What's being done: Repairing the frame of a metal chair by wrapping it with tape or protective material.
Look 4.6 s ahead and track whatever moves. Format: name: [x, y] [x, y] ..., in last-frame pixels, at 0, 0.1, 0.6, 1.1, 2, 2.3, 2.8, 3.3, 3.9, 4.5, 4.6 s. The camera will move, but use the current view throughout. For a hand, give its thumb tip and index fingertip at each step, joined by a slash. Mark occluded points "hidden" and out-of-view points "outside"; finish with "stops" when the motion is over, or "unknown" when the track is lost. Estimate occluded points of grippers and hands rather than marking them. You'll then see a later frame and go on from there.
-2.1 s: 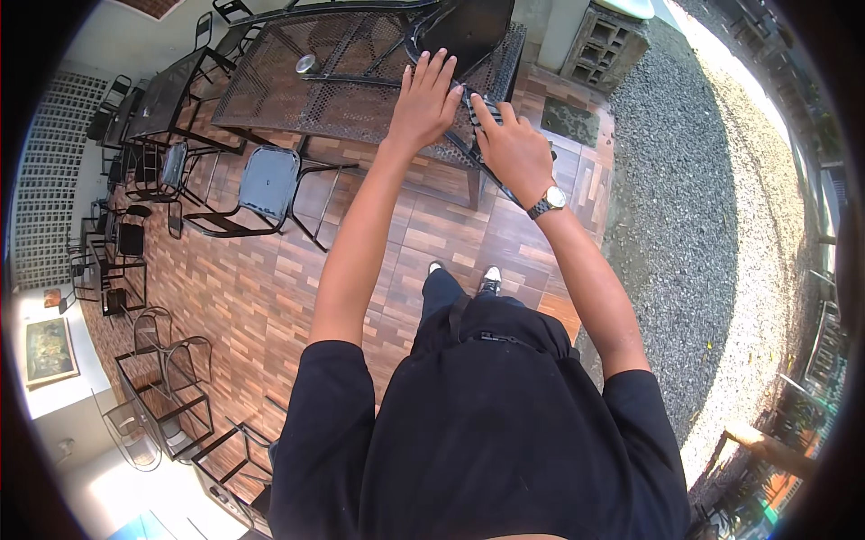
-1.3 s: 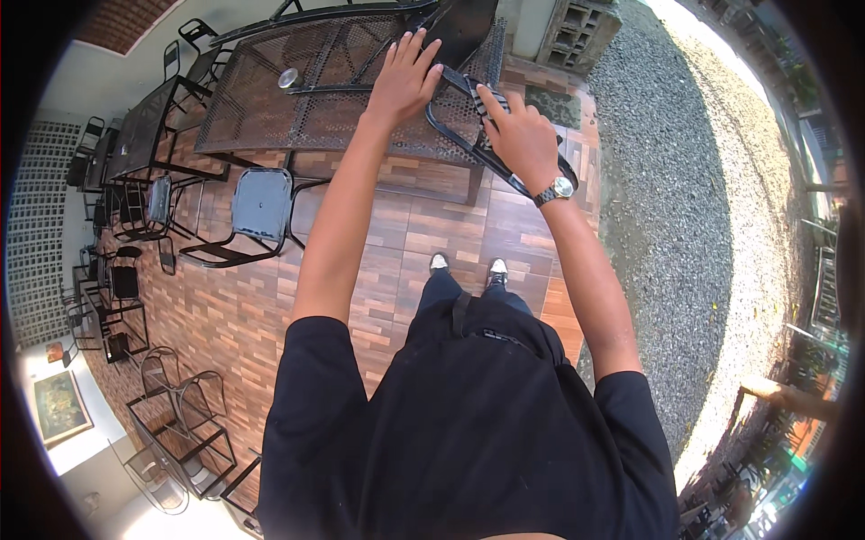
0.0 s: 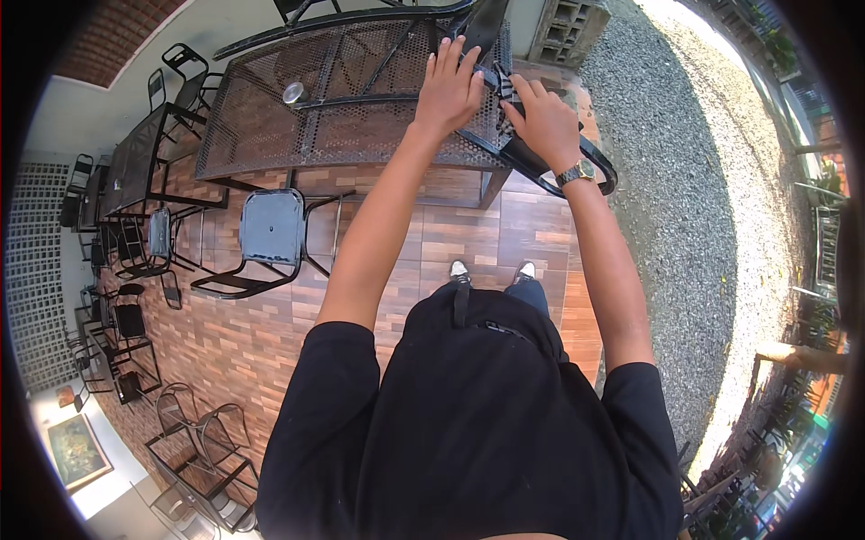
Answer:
black-and-white checkered cloth: [510, 94] [515, 98] [499, 105] [548, 115] outside outside outside outside stops
left hand: [480, 75]/[475, 47] [479, 77]/[473, 48] [472, 64]/[458, 39] [457, 55]/[428, 34] [415, 6]/outside [404, 2]/outside outside [344, 5]/outside stops
right hand: [505, 104]/[514, 78] [511, 109]/[520, 82] [494, 106]/[504, 89] [548, 84]/[532, 97] outside outside outside outside outside outside outside

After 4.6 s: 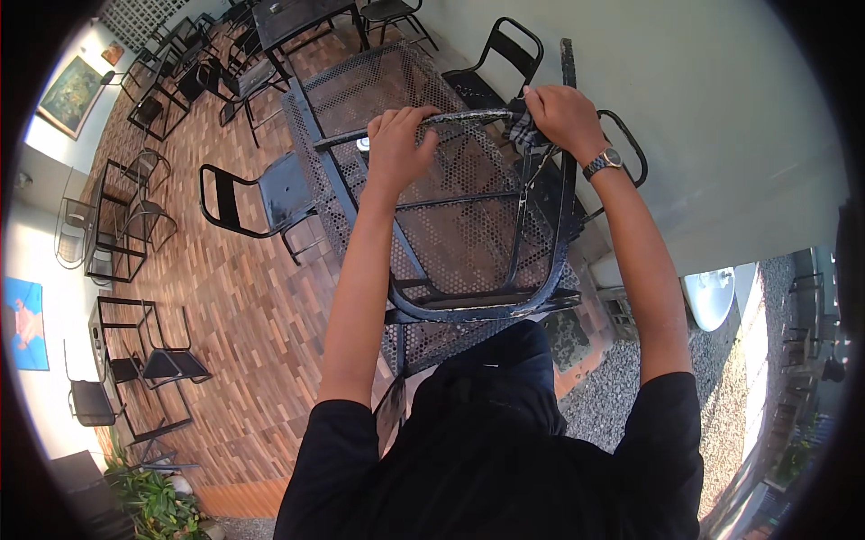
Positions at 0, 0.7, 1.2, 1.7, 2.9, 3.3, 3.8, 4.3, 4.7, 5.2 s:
black-and-white checkered cloth: [526, 126] [518, 128] [521, 126] [487, 120] [499, 121] [518, 119] [485, 125] [503, 118] [488, 124] [481, 117]
left hand: [432, 134]/[439, 111] [439, 126]/[435, 112] [450, 122]/[436, 111] [455, 121]/[445, 105] [474, 154]/[444, 99] unknown
right hand: [526, 90]/[541, 106] [502, 89]/[522, 107] [507, 106]/[534, 107] [470, 109]/[485, 97] [495, 109]/[510, 93] [510, 98]/[533, 99] [478, 111]/[494, 99] [486, 109]/[509, 95] [485, 114]/[494, 97] [471, 87]/[498, 106]

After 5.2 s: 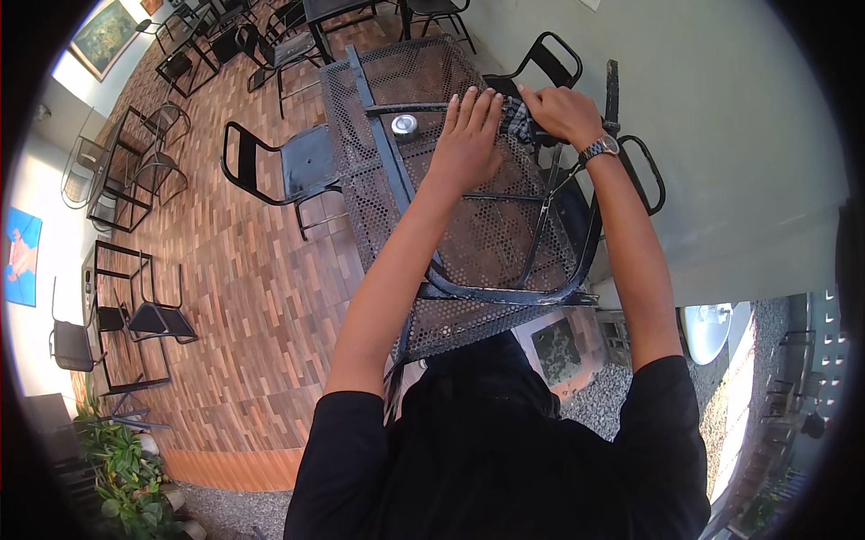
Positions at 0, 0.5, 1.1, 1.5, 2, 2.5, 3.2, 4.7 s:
left hand: [495, 149]/[498, 95] [496, 149]/[495, 94] [501, 144]/[496, 96] [484, 114]/[476, 82] [479, 112]/[472, 84] [480, 111]/[472, 85] [478, 109]/[474, 86] [469, 104]/[458, 93]
right hand: [521, 89]/[541, 111] [511, 104]/[532, 109] [512, 114]/[525, 102] [507, 112]/[520, 99] [507, 109]/[526, 105] [512, 112]/[525, 101] [503, 102]/[522, 101] [502, 110]/[527, 107]

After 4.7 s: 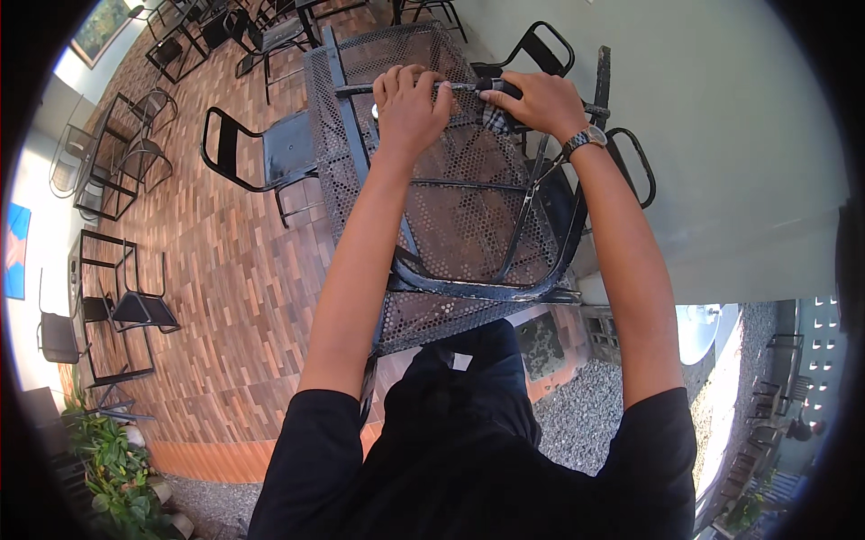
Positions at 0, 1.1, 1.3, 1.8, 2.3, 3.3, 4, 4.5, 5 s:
black-and-white checkered cloth: [499, 104] [491, 93] [493, 93] [496, 96] [498, 96] [494, 97] [488, 90] stops

